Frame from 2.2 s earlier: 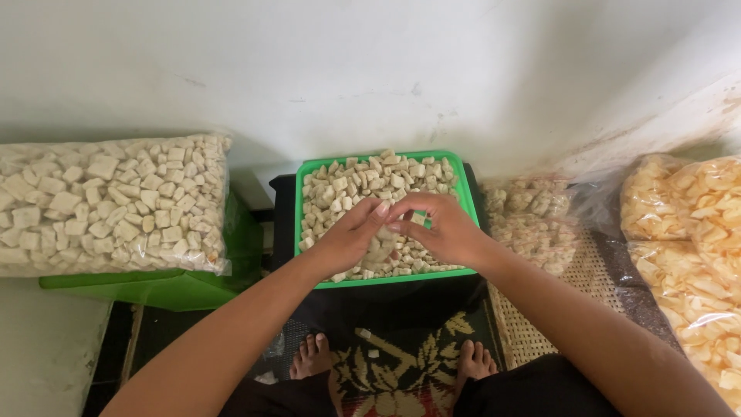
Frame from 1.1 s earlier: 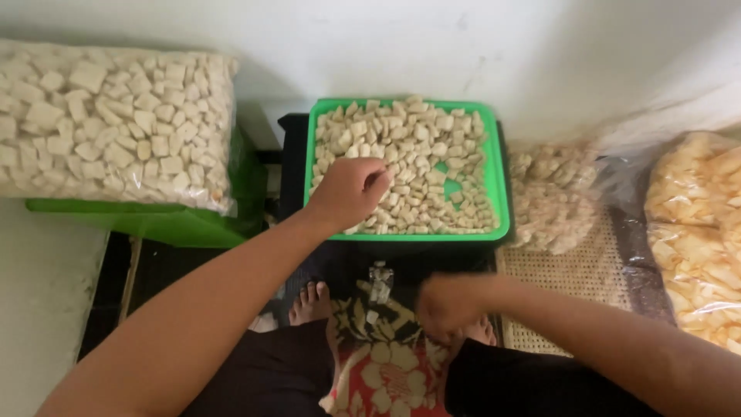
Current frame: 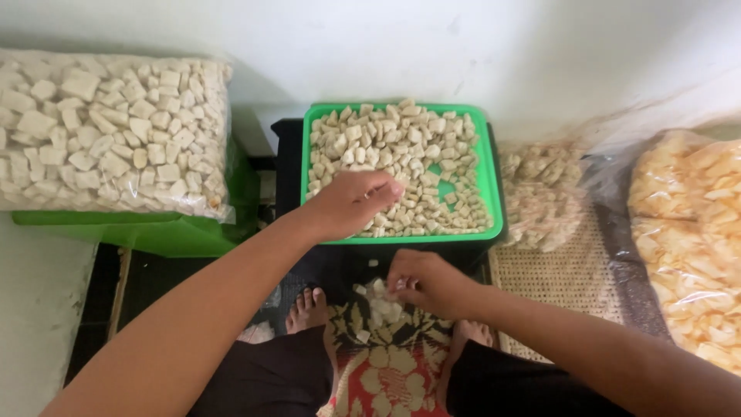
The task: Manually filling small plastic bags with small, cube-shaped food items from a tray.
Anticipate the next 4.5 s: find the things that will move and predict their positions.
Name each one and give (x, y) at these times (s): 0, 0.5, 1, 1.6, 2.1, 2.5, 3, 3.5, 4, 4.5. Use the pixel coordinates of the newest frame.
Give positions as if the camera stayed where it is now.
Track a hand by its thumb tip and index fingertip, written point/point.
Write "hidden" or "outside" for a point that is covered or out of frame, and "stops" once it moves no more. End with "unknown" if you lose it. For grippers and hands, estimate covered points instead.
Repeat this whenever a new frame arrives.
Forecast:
small clear zip bag: (384, 303) (422, 229) (417, 223) (388, 199) (387, 200) (395, 206) (397, 206) (408, 174) (418, 185) (420, 187)
left hand: (394, 190)/(394, 203) (421, 173)/(449, 224) (435, 174)/(451, 213) (394, 151)/(418, 191) (390, 148)/(417, 194) (405, 157)/(422, 201) (400, 157)/(419, 183) (411, 151)/(414, 146) (429, 166)/(423, 163) (416, 175)/(417, 169)
right hand: (395, 297)/(392, 290) (439, 221)/(448, 198) (436, 209)/(433, 204) (452, 204)/(442, 191) (435, 170)/(426, 164) (420, 182)/(405, 184) (412, 198)/(417, 197) (437, 165)/(434, 145) (440, 165)/(436, 165) (457, 169)/(452, 169)

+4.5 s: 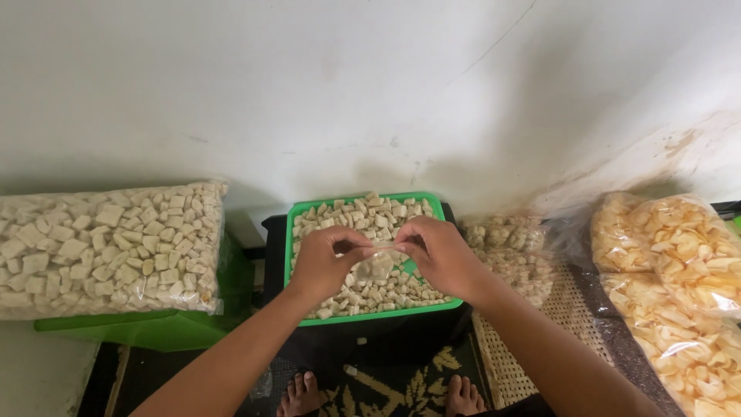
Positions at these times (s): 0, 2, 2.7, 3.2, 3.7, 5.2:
small clear zip bag: (379, 262) (578, 304) (563, 311) hidden hidden hidden
left hand: (370, 253)/(370, 248) (469, 372)/(473, 376) (467, 377)/(470, 387) (408, 401)/(415, 395) outside outside
right hand: (400, 244)/(397, 245) (569, 307)/(594, 301) (562, 322)/(587, 311) (535, 407)/(503, 397) (389, 364)/(371, 343) outside

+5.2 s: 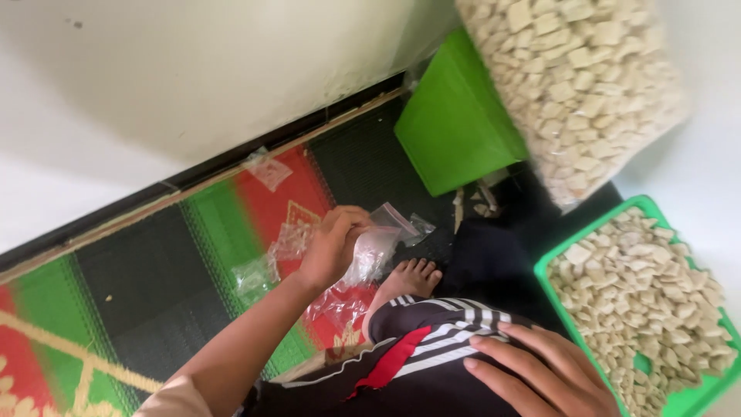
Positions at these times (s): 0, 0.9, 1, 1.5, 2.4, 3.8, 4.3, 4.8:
small clear zip bag: (382, 228) (444, 235) (462, 239) (738, 381) outside outside (733, 378) (725, 310)
left hand: (364, 229)/(365, 224) (348, 271)/(349, 251) (352, 272)/(348, 239) outside outside outside/(736, 392) outside (732, 346)/(727, 315)
right hand: (491, 387)/(471, 360) (484, 261)/(481, 265) (502, 272)/(498, 272) outside outside outside (739, 403)/(731, 402) (696, 347)/(717, 319)

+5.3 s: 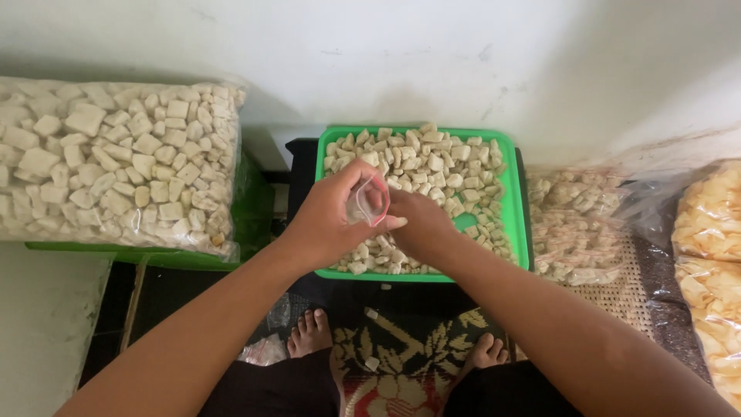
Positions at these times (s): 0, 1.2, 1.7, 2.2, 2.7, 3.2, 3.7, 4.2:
small clear zip bag: (366, 204) (380, 207) (384, 213) stops
left hand: (402, 224)/(385, 194) (414, 232)/(396, 200) (413, 242)/(397, 206) (413, 240)/(400, 204) (409, 236)/(396, 203) (410, 243)/(399, 204) (410, 235)/(394, 203) (407, 238)/(395, 204)
right hand: (394, 221)/(381, 211) (415, 233)/(407, 220) (413, 233)/(410, 218) (410, 197)/(407, 198) (427, 228)/(424, 221) (395, 214)/(390, 213) (412, 235)/(396, 221) (415, 196)/(426, 185)

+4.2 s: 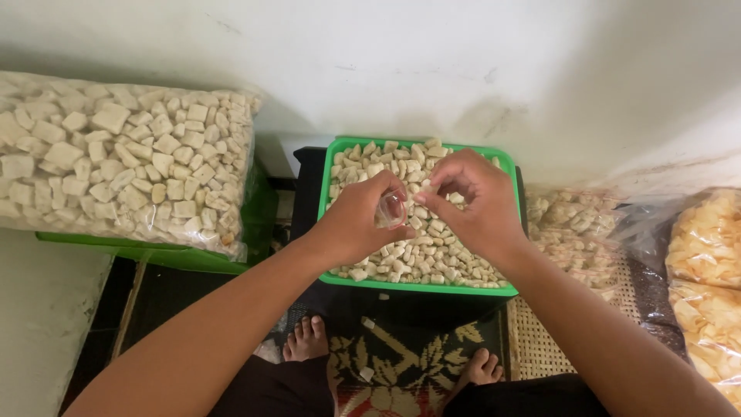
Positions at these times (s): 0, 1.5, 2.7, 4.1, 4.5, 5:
small clear zip bag: (390, 210) (378, 199) (390, 219) (395, 234) (390, 229) (397, 215)
left hand: (412, 234)/(402, 202) (416, 226)/(402, 191) (413, 240)/(407, 203) (413, 213)/(411, 245) (395, 197)/(397, 235) (416, 233)/(411, 220)
right hand: (421, 194)/(432, 184) (416, 243)/(417, 237) (393, 233)/(383, 215) (416, 216)/(415, 214) (408, 223)/(415, 219) (418, 209)/(416, 205)

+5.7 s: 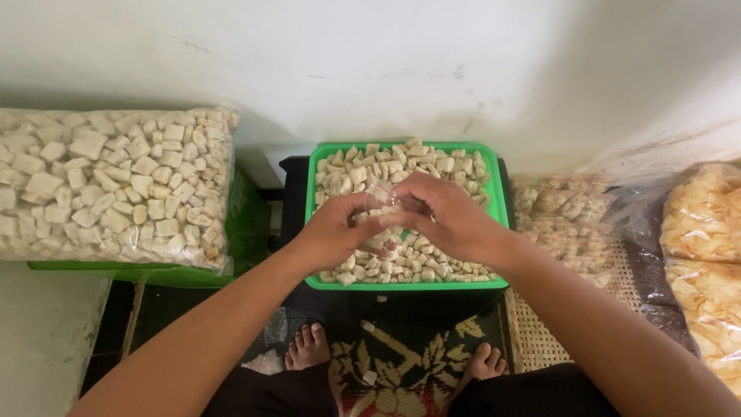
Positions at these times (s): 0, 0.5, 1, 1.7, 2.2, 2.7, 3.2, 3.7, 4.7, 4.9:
small clear zip bag: (380, 217) (381, 226) (371, 232) (363, 226) (357, 235) (372, 250) (366, 245) (365, 232) (374, 242) (372, 246)
left hand: (386, 220)/(387, 217) (384, 213)/(390, 222) (379, 197)/(394, 213) (377, 216)/(385, 218) (327, 182)/(385, 221) (378, 205)/(405, 242) (362, 187)/(403, 236) (342, 181)/(397, 223) (372, 195)/(399, 238) (366, 191)/(402, 229)
right hand: (395, 212)/(392, 204) (398, 212)/(391, 211) (391, 221)/(385, 226) (403, 225)/(393, 220) (401, 226)/(390, 216) (398, 231)/(397, 235) (415, 225)/(381, 207) (392, 249)/(385, 241) (381, 238)/(379, 229) (386, 228)/(373, 226)

